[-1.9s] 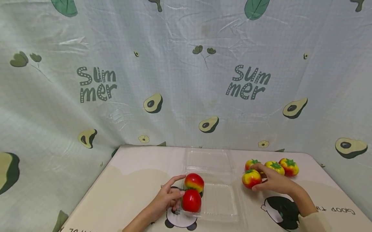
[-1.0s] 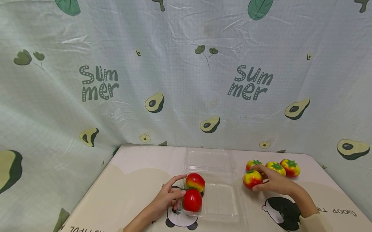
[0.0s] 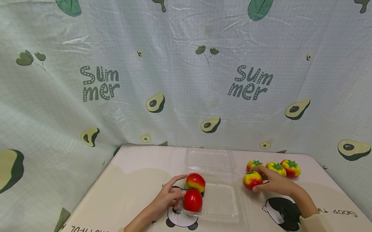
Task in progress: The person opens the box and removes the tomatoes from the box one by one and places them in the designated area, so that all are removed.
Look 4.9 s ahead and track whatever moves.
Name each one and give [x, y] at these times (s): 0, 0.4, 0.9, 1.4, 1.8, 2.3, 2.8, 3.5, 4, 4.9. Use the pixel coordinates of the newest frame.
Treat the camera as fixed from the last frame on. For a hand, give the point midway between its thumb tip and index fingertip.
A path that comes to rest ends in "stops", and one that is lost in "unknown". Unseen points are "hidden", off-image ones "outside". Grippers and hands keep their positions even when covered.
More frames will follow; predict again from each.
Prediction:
red and yellow tomato: [252, 180] [254, 181] [257, 182] [262, 182] [263, 185] [263, 187] [263, 188] [264, 187] stops
right hand: [249, 179] [251, 180] [254, 181] [259, 182] [261, 184] [262, 186] [264, 186] [266, 184] [267, 185] [265, 184]

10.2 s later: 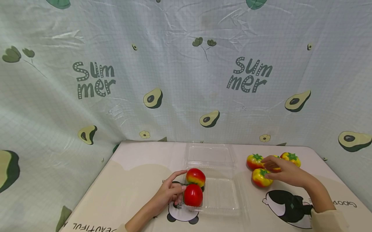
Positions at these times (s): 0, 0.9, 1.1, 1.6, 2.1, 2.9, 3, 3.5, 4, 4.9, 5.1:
right hand: [260, 170] [259, 170] [259, 170] [259, 170] [259, 169] [254, 171] [253, 172] [244, 170] [225, 169] [199, 176] [197, 178]

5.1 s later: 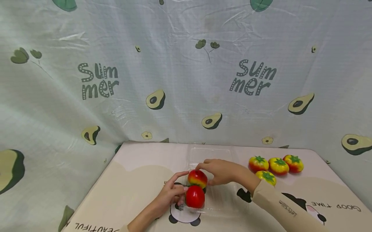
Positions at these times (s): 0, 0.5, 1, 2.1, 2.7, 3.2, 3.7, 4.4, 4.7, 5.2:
red and yellow tomato: [198, 179] [202, 182] [205, 182] [209, 182] [218, 175] [234, 170] [253, 167] [266, 164] [268, 165] [278, 167]
right hand: [200, 179] [199, 182] [200, 185] [206, 185] [214, 177] [231, 171] [250, 167] [263, 163] [265, 163] [275, 166]

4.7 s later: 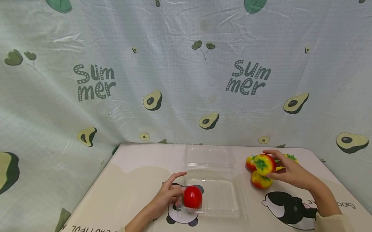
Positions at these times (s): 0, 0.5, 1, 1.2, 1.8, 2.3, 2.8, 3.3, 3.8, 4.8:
red and yellow tomato: [264, 164] [274, 166] [283, 170] [284, 173] [284, 177] stops
right hand: [261, 162] [271, 165] [280, 168] [282, 171] [282, 175] stops

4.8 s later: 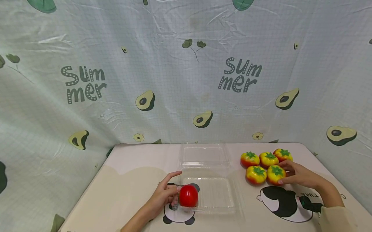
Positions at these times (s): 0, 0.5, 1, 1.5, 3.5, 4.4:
right hand: [275, 172] [275, 172] [276, 172] [276, 166] [237, 171] [206, 185]

